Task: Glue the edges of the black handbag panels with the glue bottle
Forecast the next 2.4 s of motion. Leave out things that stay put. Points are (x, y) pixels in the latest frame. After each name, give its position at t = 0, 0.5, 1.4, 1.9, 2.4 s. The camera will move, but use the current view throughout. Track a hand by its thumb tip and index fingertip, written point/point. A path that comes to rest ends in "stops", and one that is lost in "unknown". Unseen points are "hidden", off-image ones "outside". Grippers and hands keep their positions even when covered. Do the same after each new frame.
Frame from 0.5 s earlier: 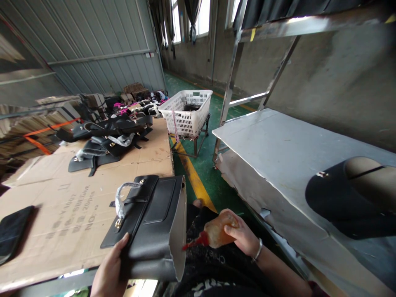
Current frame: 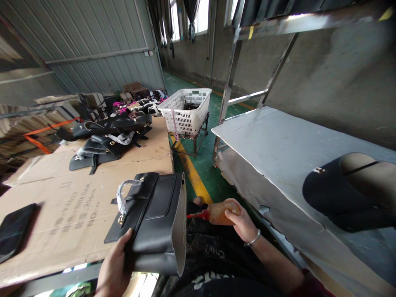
glue bottle with red nozzle: (220, 213) (219, 211) (219, 230) (223, 230) (198, 218)
black handbag shell with front pocket: (152, 220) (152, 221) (154, 220) (150, 206) (151, 211)
left hand: (134, 231)/(136, 230) (138, 228)/(143, 225) (137, 229)/(141, 226) (133, 239)/(126, 227) unknown
right hand: (224, 211)/(226, 205) (226, 207)/(225, 203) (225, 228)/(224, 220) (229, 221)/(217, 219) (206, 209)/(192, 209)

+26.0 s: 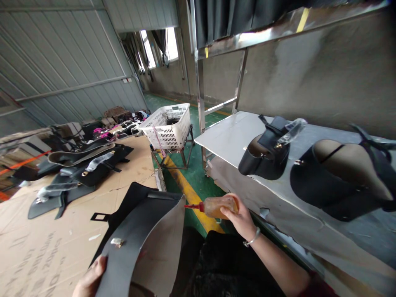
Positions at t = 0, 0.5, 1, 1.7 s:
glue bottle with red nozzle: (217, 207) (217, 213) (220, 236) (216, 223)
left hand: (105, 252)/(125, 241) (104, 254)/(111, 252) (106, 252)/(121, 248) (107, 256)/(116, 246)
right hand: (220, 207)/(224, 199) (220, 213)/(224, 206) (224, 235)/(226, 224) (220, 220)/(223, 216)

